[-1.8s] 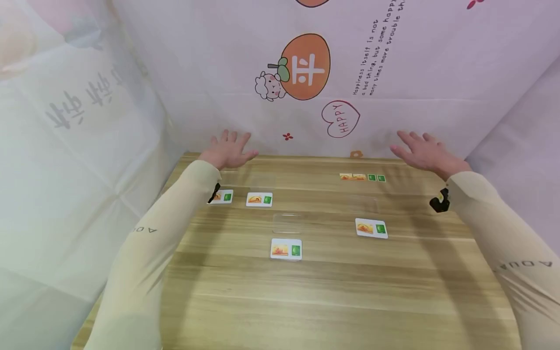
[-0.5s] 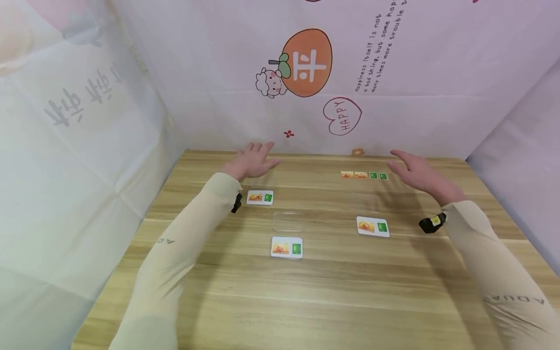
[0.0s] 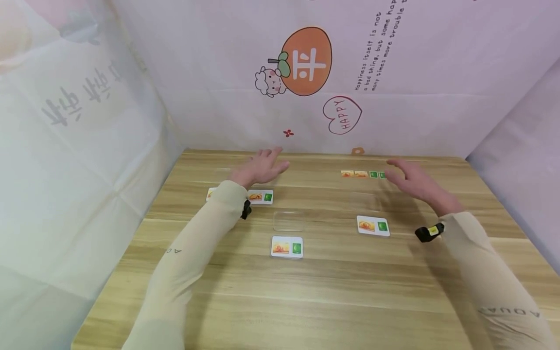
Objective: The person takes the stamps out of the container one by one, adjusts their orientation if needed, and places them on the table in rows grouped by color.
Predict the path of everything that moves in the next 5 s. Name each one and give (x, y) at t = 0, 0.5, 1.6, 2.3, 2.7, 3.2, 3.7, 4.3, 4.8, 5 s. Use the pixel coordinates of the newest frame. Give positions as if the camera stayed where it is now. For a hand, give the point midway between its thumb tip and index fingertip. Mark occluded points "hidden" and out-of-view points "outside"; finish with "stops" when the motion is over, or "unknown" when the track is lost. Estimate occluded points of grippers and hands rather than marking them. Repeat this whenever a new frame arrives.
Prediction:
left hand: (291, 156) (301, 161) (319, 176) (333, 187) (339, 192) (351, 201) (361, 211) (364, 220) (366, 223) (366, 224)
right hand: (392, 166) (388, 176) (381, 195) (381, 206) (379, 209) (376, 212) (377, 215) (378, 216) (375, 221) (375, 222)

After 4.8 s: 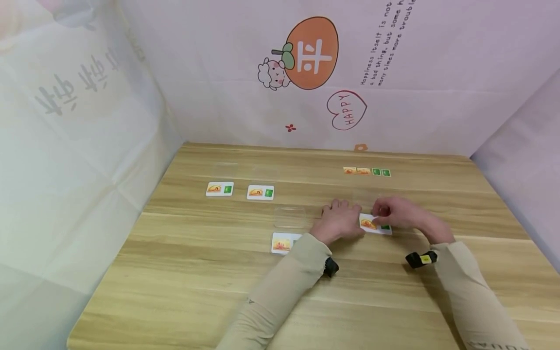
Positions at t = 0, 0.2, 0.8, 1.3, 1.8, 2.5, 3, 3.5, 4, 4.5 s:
orange picture stamp: (369, 224) (369, 224) (369, 224) (369, 224) (369, 224) (372, 220) (374, 217) (373, 212) (373, 209) (374, 208)
right hand: (379, 220) (378, 221) (379, 224) (380, 223) (380, 222) (386, 219) (387, 217) (385, 212) stops

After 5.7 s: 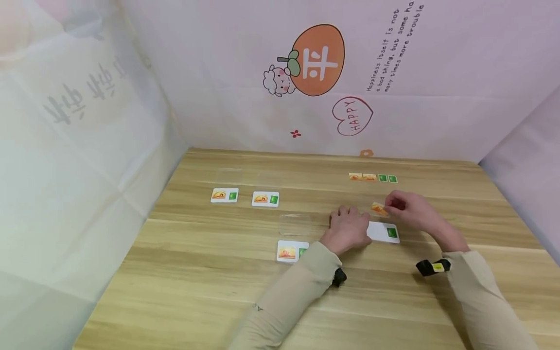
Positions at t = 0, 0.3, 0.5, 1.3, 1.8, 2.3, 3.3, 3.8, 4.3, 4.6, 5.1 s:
orange picture stamp: (379, 208) (378, 207) (376, 204) (371, 196) (368, 194) (365, 185) (353, 178) (349, 179) (346, 177) stops
right hand: (391, 208) (389, 207) (387, 203) (382, 194) (378, 192) (376, 184) (363, 177) (359, 176) (356, 175) stops

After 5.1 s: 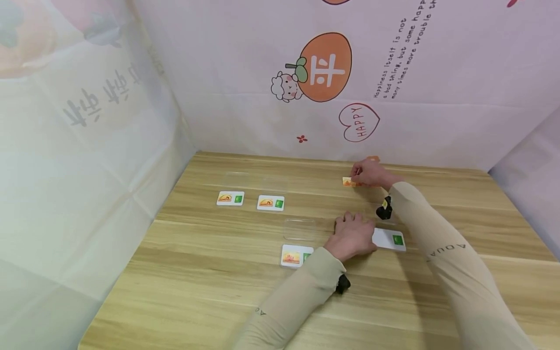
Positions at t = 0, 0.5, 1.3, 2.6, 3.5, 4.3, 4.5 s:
right hand: (358, 179) (357, 179) (357, 179) (365, 176) (378, 187) (392, 200) (395, 205)

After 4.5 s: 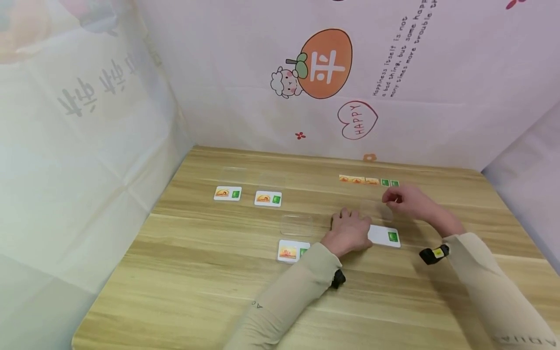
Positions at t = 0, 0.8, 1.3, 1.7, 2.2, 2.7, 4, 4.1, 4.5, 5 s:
right hand: (392, 203) (398, 218) (397, 226) (398, 227) stops

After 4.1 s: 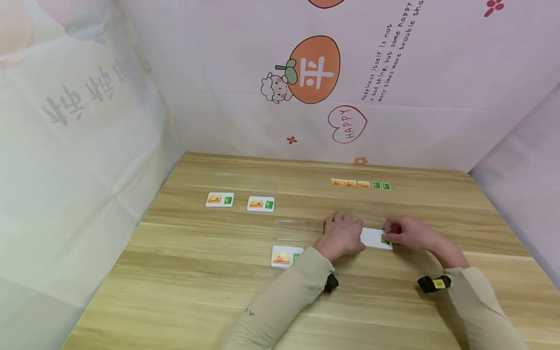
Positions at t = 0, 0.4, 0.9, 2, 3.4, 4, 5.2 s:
small green stamp: (386, 239) (385, 239) (386, 236) (389, 233) (391, 220) (391, 217) (393, 208)
right hand: (392, 236) (390, 235) (391, 232) (396, 229) (399, 218) (398, 214) (400, 205)

